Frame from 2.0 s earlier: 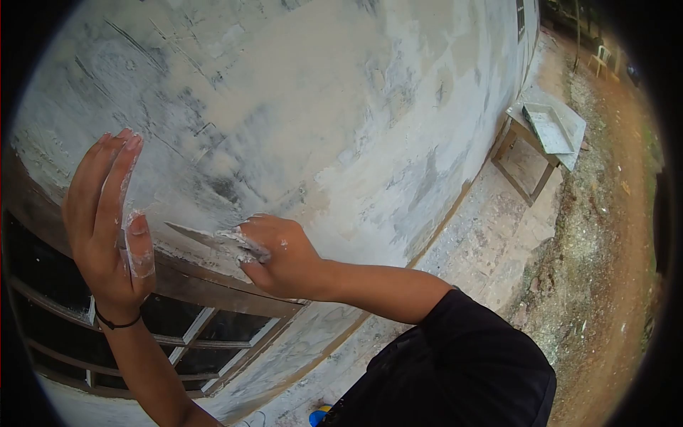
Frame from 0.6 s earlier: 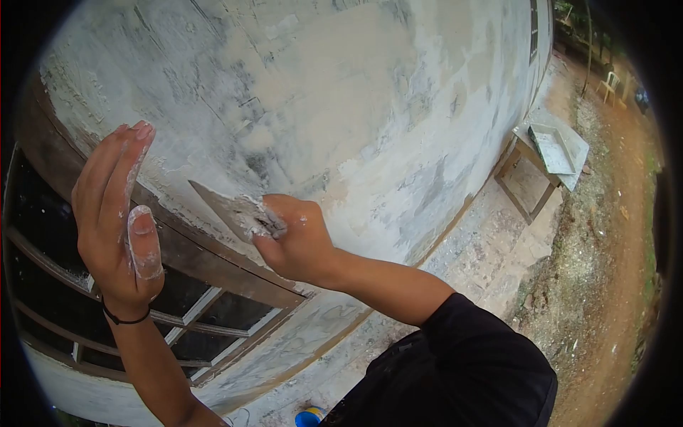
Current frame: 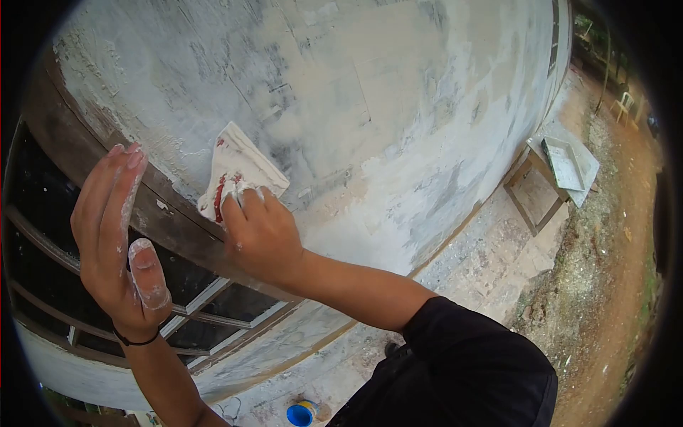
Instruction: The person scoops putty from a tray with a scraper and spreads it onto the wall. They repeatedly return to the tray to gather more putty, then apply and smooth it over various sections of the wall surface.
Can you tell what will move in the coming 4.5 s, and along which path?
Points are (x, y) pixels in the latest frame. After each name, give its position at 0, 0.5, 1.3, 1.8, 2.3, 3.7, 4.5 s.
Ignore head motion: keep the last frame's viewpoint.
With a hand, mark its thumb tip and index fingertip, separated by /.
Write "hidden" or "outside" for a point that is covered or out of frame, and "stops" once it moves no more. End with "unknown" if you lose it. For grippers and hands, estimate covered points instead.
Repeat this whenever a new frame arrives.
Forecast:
putty-covered red scraper: (240, 171) (396, 97) (571, 150) (577, 162) (556, 154) stops
left hand: (138, 242)/(136, 159) (487, 73)/(438, 19) (569, 109)/(565, 104) (565, 133)/(566, 131) (557, 136)/(555, 136) (558, 139)/(557, 139) (558, 141)/(557, 142)
right hand: (234, 226)/(231, 208) (425, 100)/(423, 91) (578, 145)/(577, 146) (581, 159)/(580, 160) (557, 153)/(557, 151) (564, 152)/(560, 150) (564, 148)/(561, 145)

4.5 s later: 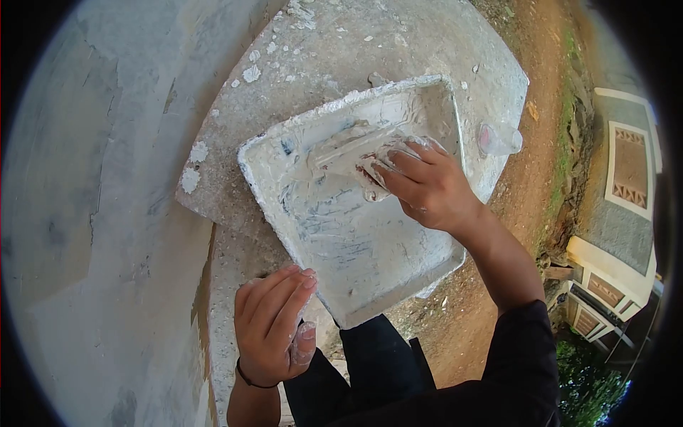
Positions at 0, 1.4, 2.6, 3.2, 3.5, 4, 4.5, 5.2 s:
putty-covered red scraper: (363, 158) (366, 179) (370, 190) (370, 190) (370, 190) (363, 185) (333, 192) (354, 158)
rectangular putty tray: (355, 195) (355, 195) (355, 195) (355, 195) (355, 195) (371, 212) (371, 198) (369, 200)
left hand: (311, 324)/(311, 282) (312, 286)/(317, 242) (376, 240)/(378, 199) (365, 293)/(349, 264) (309, 311)/(277, 295) (323, 345)/(297, 321) (326, 301)/(303, 285) (323, 292)/(296, 279)
right hand: (397, 189)/(378, 167) (388, 209)/(373, 193) (444, 228)/(453, 198) (506, 189)/(508, 166) (424, 240)/(421, 210) (393, 218)/(372, 200) (348, 231)/(332, 211) (384, 176)/(362, 166)

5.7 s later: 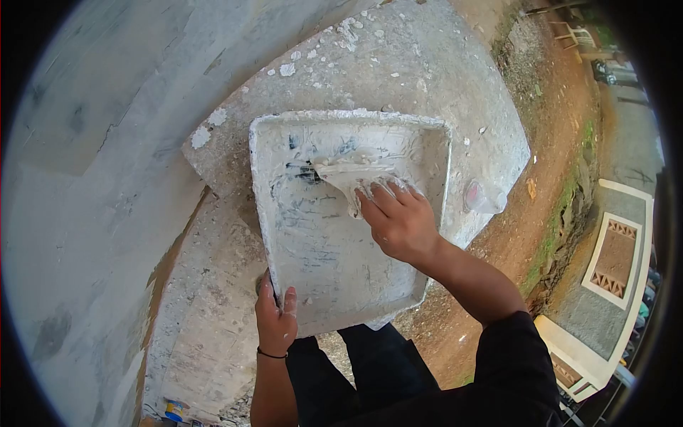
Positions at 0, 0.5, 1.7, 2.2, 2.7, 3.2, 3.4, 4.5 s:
putty-covered red scraper: (356, 184) (373, 202) (378, 173) (373, 187) (365, 213) (362, 194) (355, 192) outside
rectangular putty tray: (347, 216) (353, 225) (354, 231) (352, 230) (352, 231) (350, 236) (351, 238) (361, 289)
left hand: (289, 291)/(276, 266) (301, 306)/(296, 270) (295, 302)/(292, 265) (292, 302)/(289, 264) (296, 303)/(291, 266) stops
right hand: (373, 213)/(361, 192) (395, 227)/(377, 208) (394, 189)/(376, 174) (394, 211)/(376, 194) (368, 254)/(356, 237) (388, 217)/(374, 207) (379, 216)/(363, 197) outside

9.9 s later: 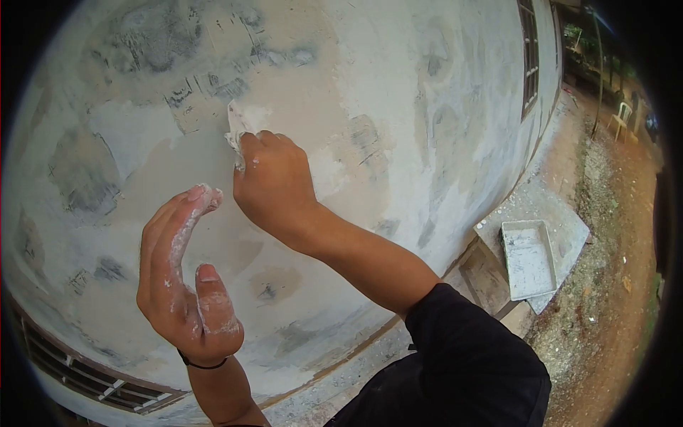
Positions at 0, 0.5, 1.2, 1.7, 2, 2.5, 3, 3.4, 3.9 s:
putty-covered red scraper: (236, 130) (362, 91) (243, 149) (374, 99) (400, 90) (248, 159) (340, 106) (412, 81) (253, 140)
left hand: (211, 268)/(192, 191) (261, 211)/(255, 143) (206, 278)/(180, 207) (294, 200)/(293, 133) (299, 201)/(296, 142) (215, 292)/(192, 226) (293, 234)/(281, 165) (333, 198)/(327, 141) (233, 282)/(212, 205)
right hand: (247, 165)/(247, 157) (385, 92)/(380, 81) (247, 182)/(248, 176) (395, 98)/(394, 92) (409, 102)/(410, 96) (250, 197)/(246, 188) (365, 107)/(362, 100) (429, 86)/(426, 77) (245, 180)/(245, 175)

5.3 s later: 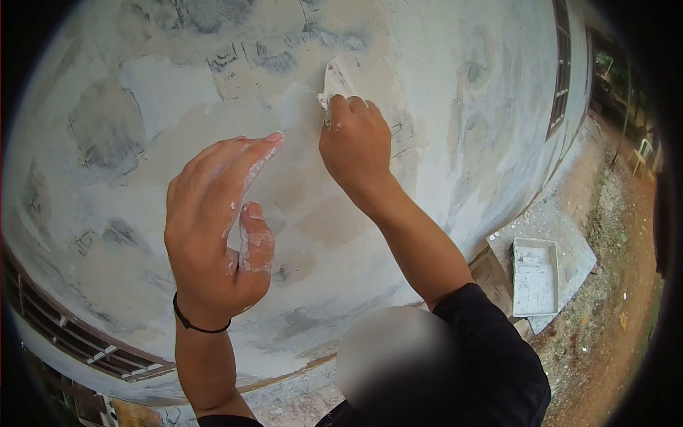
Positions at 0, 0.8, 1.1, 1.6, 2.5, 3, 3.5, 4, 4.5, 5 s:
putty-covered red scraper: (336, 85) (347, 134) (406, 99) (268, 143) (546, 276) (550, 263) (535, 249) (539, 249) (535, 262) (536, 254)
left hand: (242, 217)/(267, 151) (189, 140)/(192, 98) (178, 126)/(182, 89) (173, 123)/(177, 89) (540, 221)/(547, 213) (523, 253)/(527, 250) (519, 240)/(525, 238) (519, 245)/(525, 240) (525, 248)/(530, 243) (524, 249)/(530, 242)
right hand: (338, 122)/(335, 115) (373, 133)/(370, 124) (420, 111)/(418, 103) (271, 182)/(269, 179) (551, 276)/(549, 277) (554, 261)/(556, 264) (535, 251)/(535, 253) (542, 253)/(542, 250) (536, 267)/(536, 263) (540, 257)/(539, 256)

